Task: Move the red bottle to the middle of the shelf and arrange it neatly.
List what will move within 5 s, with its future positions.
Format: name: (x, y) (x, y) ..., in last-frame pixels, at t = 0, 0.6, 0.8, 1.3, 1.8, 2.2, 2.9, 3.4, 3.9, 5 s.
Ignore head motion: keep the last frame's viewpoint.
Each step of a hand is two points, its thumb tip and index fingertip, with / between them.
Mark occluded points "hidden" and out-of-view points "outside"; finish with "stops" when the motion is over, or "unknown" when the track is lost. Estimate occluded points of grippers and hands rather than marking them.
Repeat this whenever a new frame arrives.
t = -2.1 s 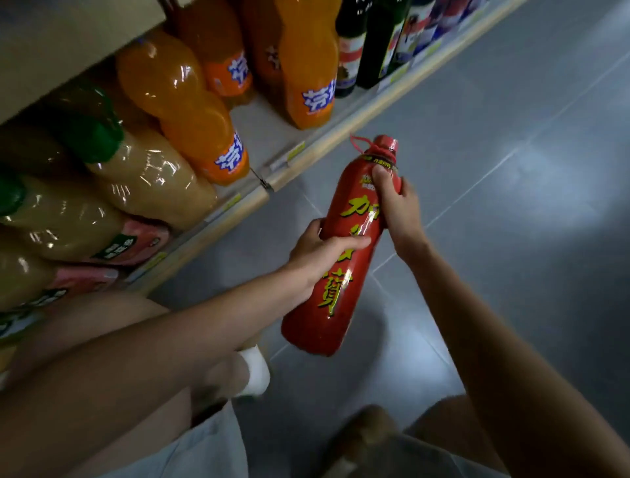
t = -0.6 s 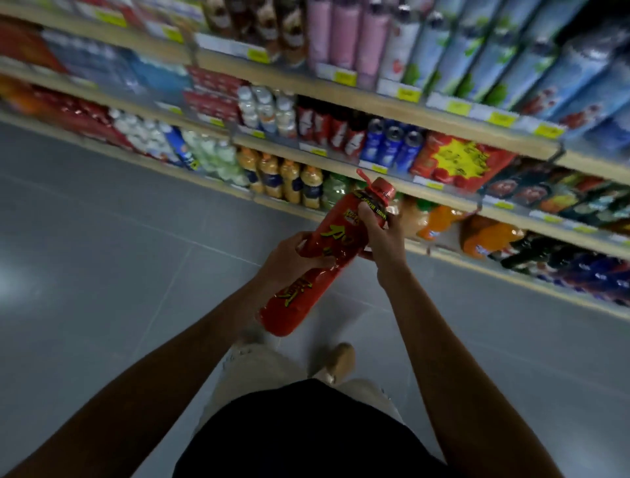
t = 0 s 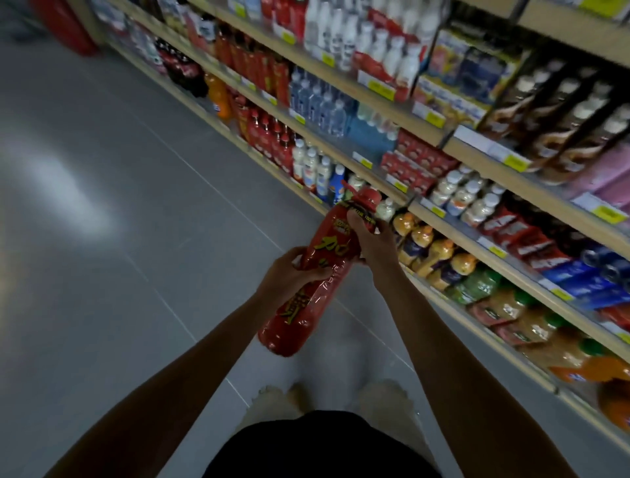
red herbal tea bottle with yellow characters: (317, 274) (175, 139) (130, 112) (61, 53) (97, 17) (126, 13) (177, 80) (197, 108) (202, 102) (223, 97)
left hand: (331, 273)/(317, 252) (185, 135)/(174, 135) (139, 109)/(130, 112) (72, 52)/(71, 57) (110, 24)/(116, 27) (135, 21)/(144, 27) (180, 86)/(188, 90) (201, 113)/(207, 113) (207, 105)/(212, 102) (222, 102)/(228, 93)
right hand: (347, 211)/(357, 218) (178, 92)/(197, 103) (127, 69)/(150, 84) (71, 20)/(95, 37) (127, 4)/(136, 13) (157, 6)/(169, 21) (199, 80)/(205, 85) (211, 97)/(222, 105) (207, 95)/(217, 97) (220, 114)/(230, 107)

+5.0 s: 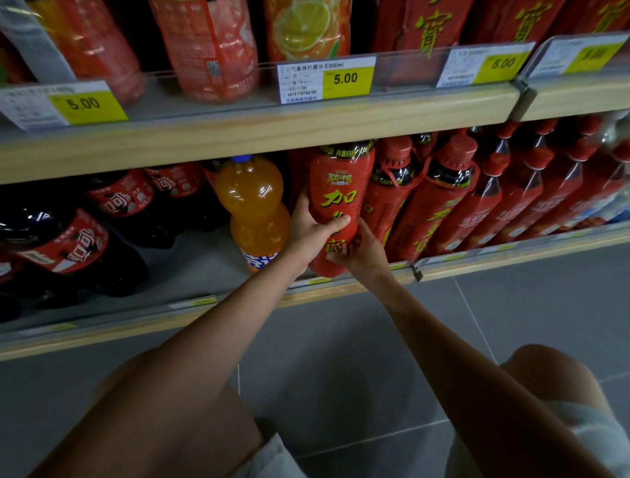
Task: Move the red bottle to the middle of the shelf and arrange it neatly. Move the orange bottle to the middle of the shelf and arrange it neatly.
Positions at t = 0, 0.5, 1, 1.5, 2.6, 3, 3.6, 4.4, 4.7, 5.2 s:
red herbal tea bottle with yellow characters: (336, 205) (326, 212) stops
orange Fanta bottle with blue cap: (256, 215) (256, 215) (256, 215) (256, 215) (256, 215) (256, 215) (256, 215) (258, 214) (260, 213) (233, 236)
left hand: (349, 218)/(319, 185) (338, 232)/(311, 205) (338, 237)/(310, 211) (335, 240)/(310, 220) (332, 303)/(307, 278) (348, 323)/(327, 285) (314, 308)/(298, 282) (266, 224)/(213, 184) (271, 216)/(216, 170) (249, 253)/(194, 212)
right hand: (330, 259)/(343, 219) (324, 263)/(337, 229) (321, 263)/(341, 239) (323, 261)/(340, 247) (354, 299)/(354, 271) (355, 303)/(353, 277) (328, 299)/(328, 277) (268, 249)/(291, 224) (247, 242)/(282, 206) (227, 267)/(244, 211)

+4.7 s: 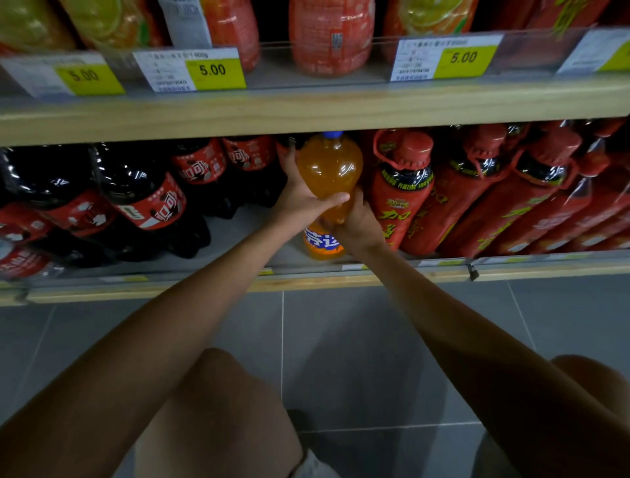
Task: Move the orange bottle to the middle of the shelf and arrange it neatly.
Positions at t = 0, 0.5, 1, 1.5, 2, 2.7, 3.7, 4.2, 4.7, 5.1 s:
orange Fanta bottle with blue cap: (330, 192) (305, 212) (337, 251) (370, 303) (453, 378) hidden hidden hidden hidden hidden
left hand: (345, 196)/(295, 146) (324, 229)/(274, 185) (364, 242)/(307, 212) (399, 289)/(351, 260) (491, 365)/(419, 318) unknown
right hand: (316, 219)/(350, 188) (298, 241)/(317, 188) (331, 271)/(337, 222) (363, 319)/(372, 277) (447, 392)/(455, 345) unknown

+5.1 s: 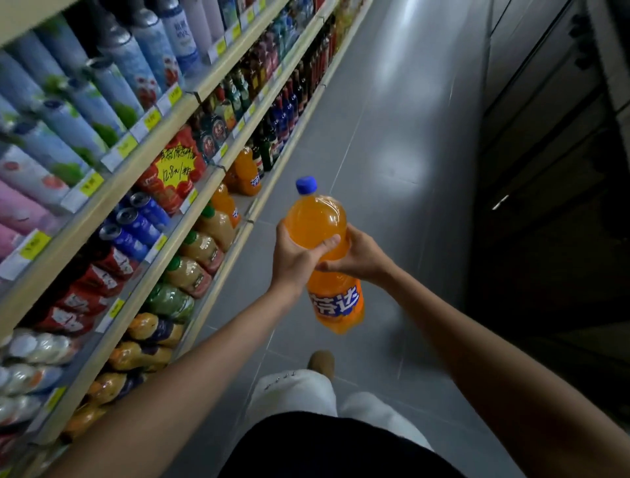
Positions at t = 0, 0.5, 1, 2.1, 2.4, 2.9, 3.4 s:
orange Fanta bottle with blue cap: (326, 256) (369, 130) (334, 98) (271, 177) (263, 179) (251, 174) (256, 178)
left hand: (338, 232)/(300, 210) (378, 110)/(345, 105) (338, 82)/(307, 86) (270, 165)/(253, 170) (261, 166)/(245, 170) (256, 162)/(235, 164) (256, 164)/(240, 169)
right hand: (313, 261)/(322, 224) (362, 133)/(364, 113) (332, 104)/(327, 92) (270, 180)/(261, 171) (261, 181)/(252, 172) (251, 179)/(242, 167) (254, 180)/(246, 171)

